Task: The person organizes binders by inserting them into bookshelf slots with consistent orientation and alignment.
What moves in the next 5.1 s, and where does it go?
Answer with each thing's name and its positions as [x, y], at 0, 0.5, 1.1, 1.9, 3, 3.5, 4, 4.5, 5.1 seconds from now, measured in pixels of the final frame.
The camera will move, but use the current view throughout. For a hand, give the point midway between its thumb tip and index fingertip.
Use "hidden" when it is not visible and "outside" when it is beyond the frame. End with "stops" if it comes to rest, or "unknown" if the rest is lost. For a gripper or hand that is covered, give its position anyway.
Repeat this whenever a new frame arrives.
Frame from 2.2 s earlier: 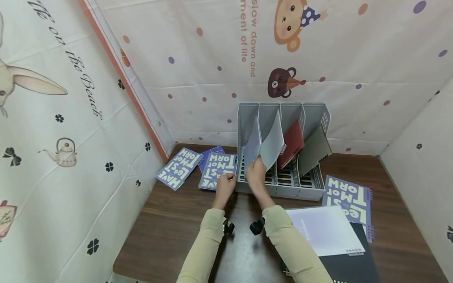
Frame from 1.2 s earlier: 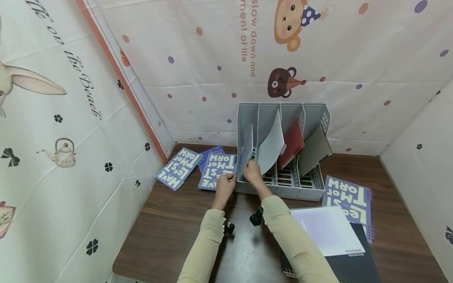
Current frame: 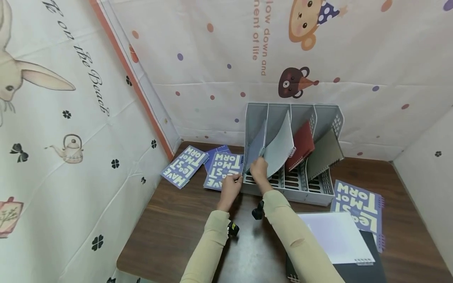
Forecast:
purple spiral notebook with bold cream lettering: [223, 171] [223, 171] [223, 172] [217, 195] [217, 195] [218, 193] [220, 192] [224, 179] [246, 166]
left hand: [244, 177] [245, 177] [238, 187] [238, 215] [237, 213] [233, 210] [231, 216] [235, 210] [234, 188]
right hand: [256, 163] [255, 161] [254, 168] [242, 197] [240, 201] [238, 198] [230, 194] [233, 186] [255, 175]

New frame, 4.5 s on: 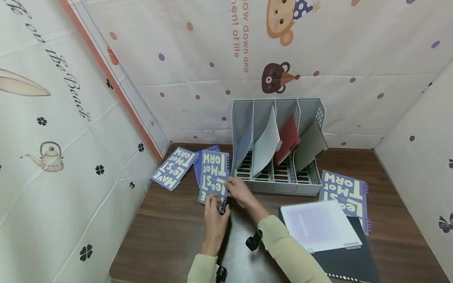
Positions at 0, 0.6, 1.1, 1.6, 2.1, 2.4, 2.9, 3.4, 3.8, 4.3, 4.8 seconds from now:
purple spiral notebook with bold cream lettering: [214, 178] [235, 163] [259, 159] [280, 155] [272, 146] [266, 145] stops
left hand: [226, 207] [224, 185] [232, 170] stops
right hand: [223, 183] [243, 171] [269, 169] [286, 172] [275, 160] [268, 158] [265, 158] [260, 161] [259, 161] [260, 161] [263, 158]

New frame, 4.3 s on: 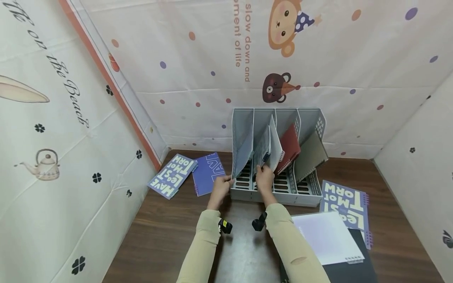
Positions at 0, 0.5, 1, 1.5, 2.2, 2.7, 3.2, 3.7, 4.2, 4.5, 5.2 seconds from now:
violet notebook with outlined HAVE lettering: [208, 173] [208, 173] [208, 173] [208, 173] [209, 173] [212, 184] [212, 189] [208, 195] [197, 199] [201, 202] [217, 173]
left hand: [235, 178] [235, 179] [232, 178] [194, 184] [194, 186] [193, 197] [196, 194] [193, 193] [183, 190] [189, 192] [218, 195]
right hand: [260, 169] [263, 167] [258, 178] [240, 198] [235, 200] [229, 199] [217, 202] [215, 204] [209, 204] [208, 206] [218, 186]

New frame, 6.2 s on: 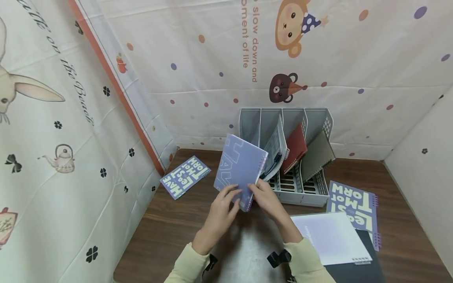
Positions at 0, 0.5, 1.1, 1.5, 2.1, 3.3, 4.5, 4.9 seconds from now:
violet notebook with outlined HAVE lettering: [241, 171] [272, 174] [319, 180] [323, 178] [313, 163] [294, 148] [289, 154] [292, 150]
left hand: [242, 197] [235, 184] [240, 179] stops
right hand: [247, 184] [281, 189] [325, 199] [328, 197] [316, 178] [292, 163] [288, 173] [291, 175]

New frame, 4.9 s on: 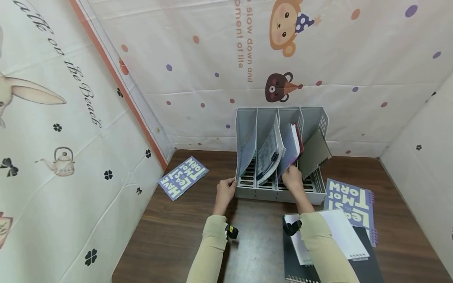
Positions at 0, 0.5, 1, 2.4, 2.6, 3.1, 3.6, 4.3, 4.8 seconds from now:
white and lavender binder notebook: [332, 236] [332, 236] [332, 236] [334, 243] [331, 241] [330, 232] [337, 226] [336, 222] [353, 213]
left hand: [238, 181] [238, 181] [238, 181] [303, 233] [317, 254] [314, 255] [312, 242] [312, 230] [269, 190]

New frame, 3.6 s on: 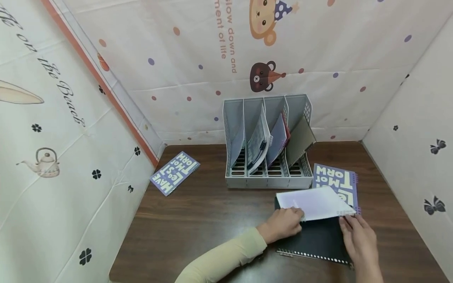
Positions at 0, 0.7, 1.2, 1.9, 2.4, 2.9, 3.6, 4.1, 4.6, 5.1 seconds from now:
white and lavender binder notebook: [315, 204] [314, 199] [330, 191] [337, 178] [329, 167] [321, 154] [316, 146] [312, 142] [303, 144] [297, 142]
left hand: [302, 225] [301, 214] [259, 178] [229, 171] stops

